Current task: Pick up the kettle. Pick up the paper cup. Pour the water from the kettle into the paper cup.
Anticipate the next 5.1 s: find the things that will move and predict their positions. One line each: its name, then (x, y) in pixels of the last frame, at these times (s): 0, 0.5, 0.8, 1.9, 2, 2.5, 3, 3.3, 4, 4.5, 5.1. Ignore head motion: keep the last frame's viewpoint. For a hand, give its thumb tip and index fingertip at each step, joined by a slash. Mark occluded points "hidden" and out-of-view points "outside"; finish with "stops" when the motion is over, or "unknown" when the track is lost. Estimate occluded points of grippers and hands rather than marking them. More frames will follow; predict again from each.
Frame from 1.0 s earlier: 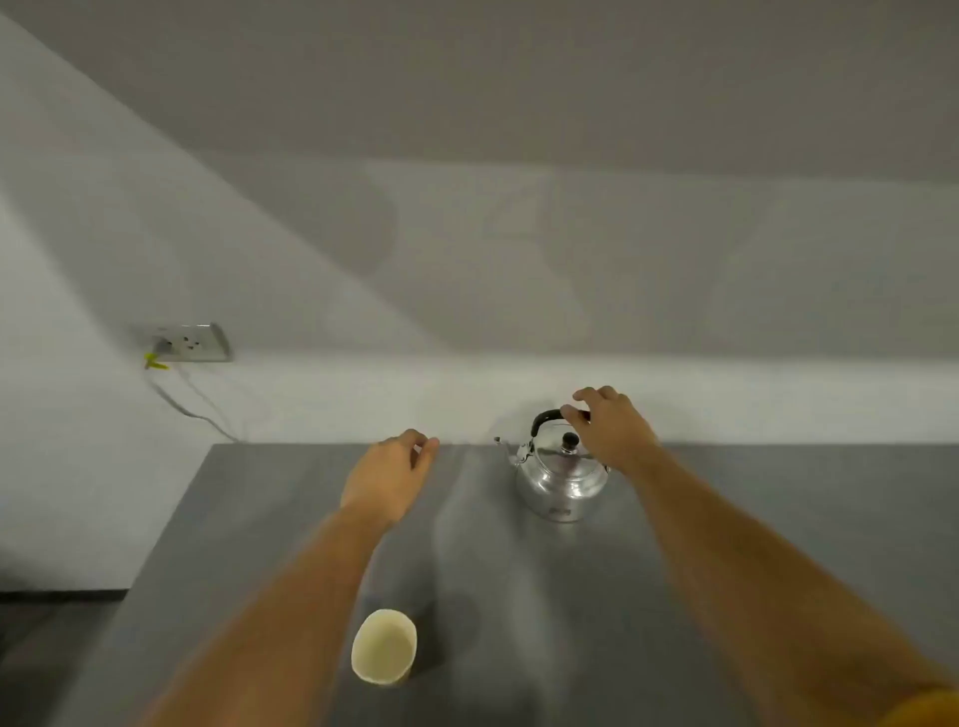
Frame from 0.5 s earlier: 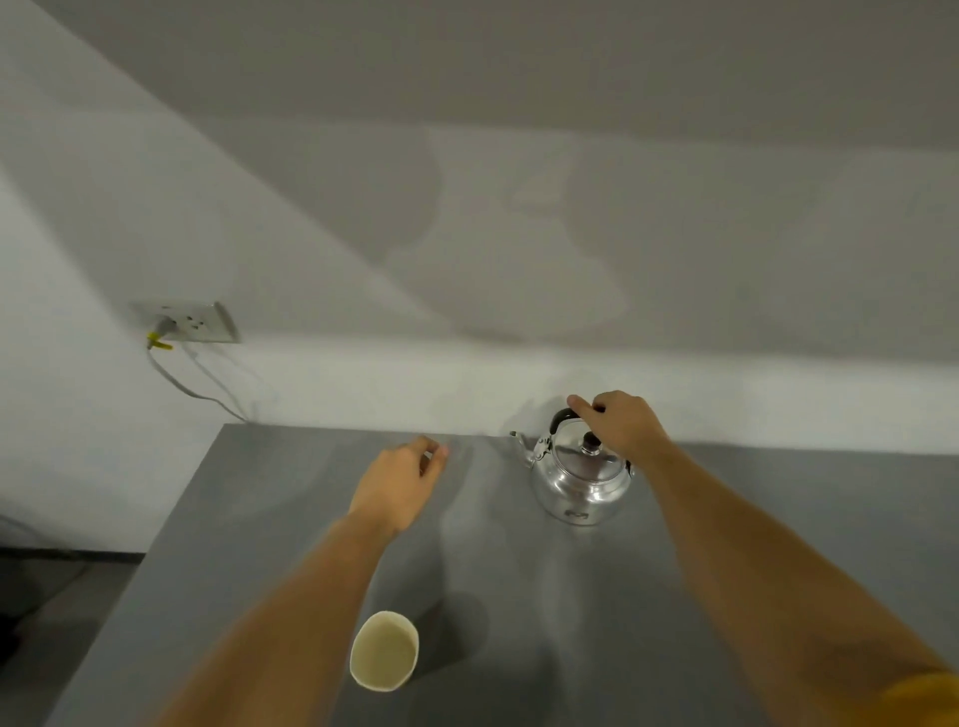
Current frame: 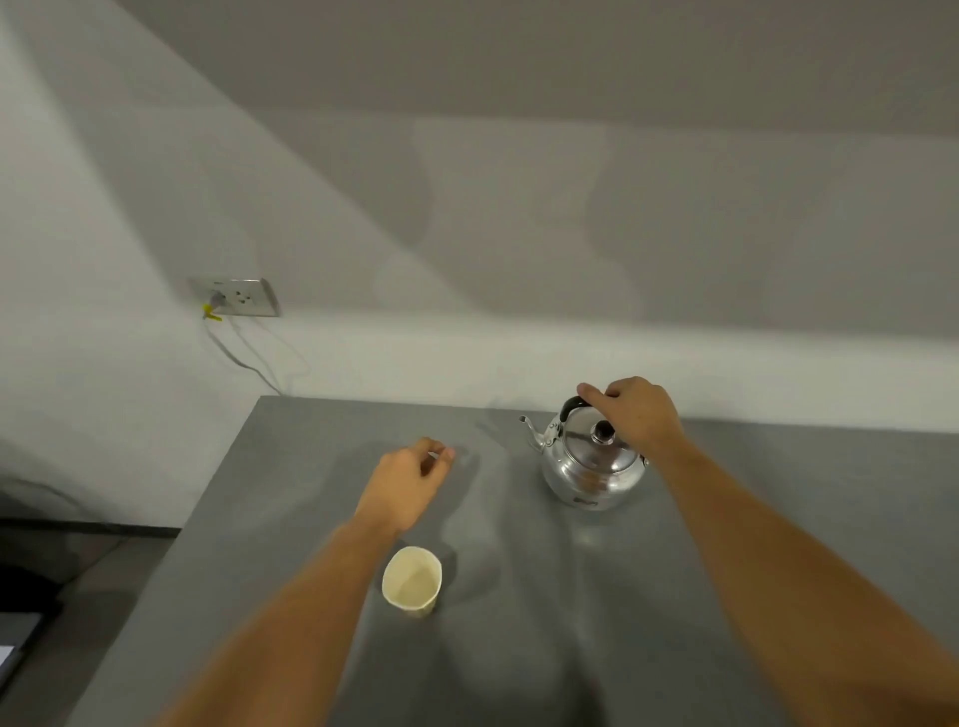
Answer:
silver metal kettle: (593, 460) (579, 556) (566, 590) (532, 571) (533, 567) (535, 553) stops
left hand: (448, 451)/(444, 455) (418, 565)/(400, 536) (444, 619)/(413, 567) stops
right hand: (582, 388)/(620, 420) (563, 459)/(604, 501) (544, 493)/(586, 534) (439, 527)/(478, 540) (435, 527)/(475, 541) (429, 532)/(464, 545) (424, 528)/(460, 540) (421, 527)/(455, 542) stops

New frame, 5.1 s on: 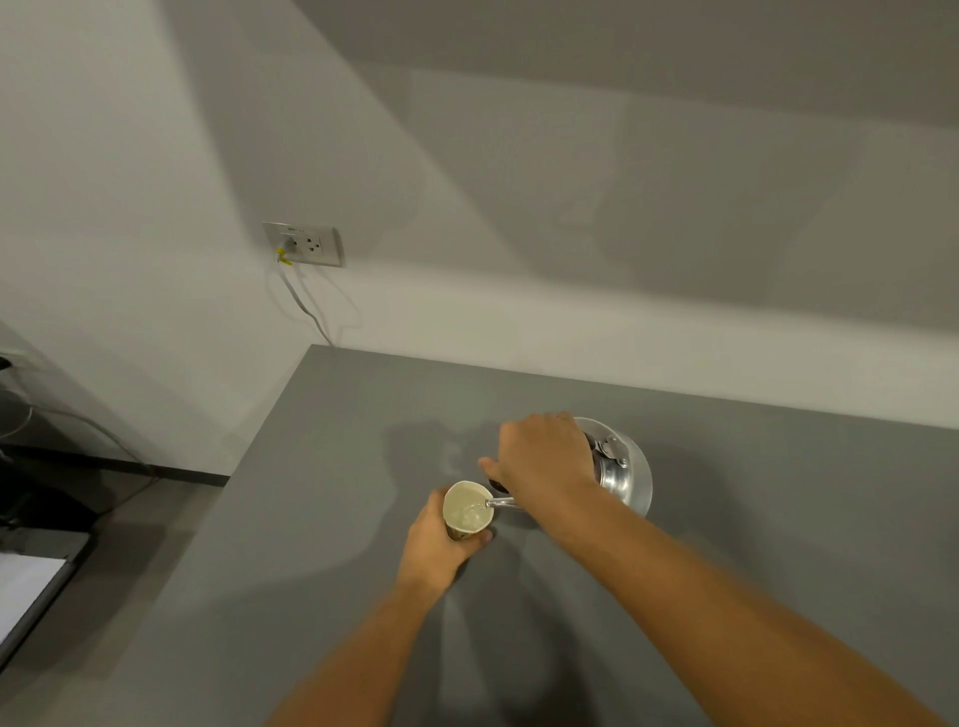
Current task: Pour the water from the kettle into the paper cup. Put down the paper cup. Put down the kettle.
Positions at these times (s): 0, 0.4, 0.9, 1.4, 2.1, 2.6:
silver metal kettle: (596, 472) (578, 509) (592, 518) (640, 450) (621, 381) (619, 385)
paper cup: (468, 511) (467, 511) (471, 510) (487, 482) stops
left hand: (493, 538)/(468, 502) (492, 539)/(467, 502) (504, 535)/(470, 490) (478, 409)/(466, 411) (506, 350)/(497, 350) (511, 350)/(504, 351)
right hand: (484, 451)/(519, 460) (517, 448)/(557, 463) (548, 445)/(594, 471) (623, 378)/(663, 403) (609, 322)/(643, 343) (617, 323)/(631, 346)

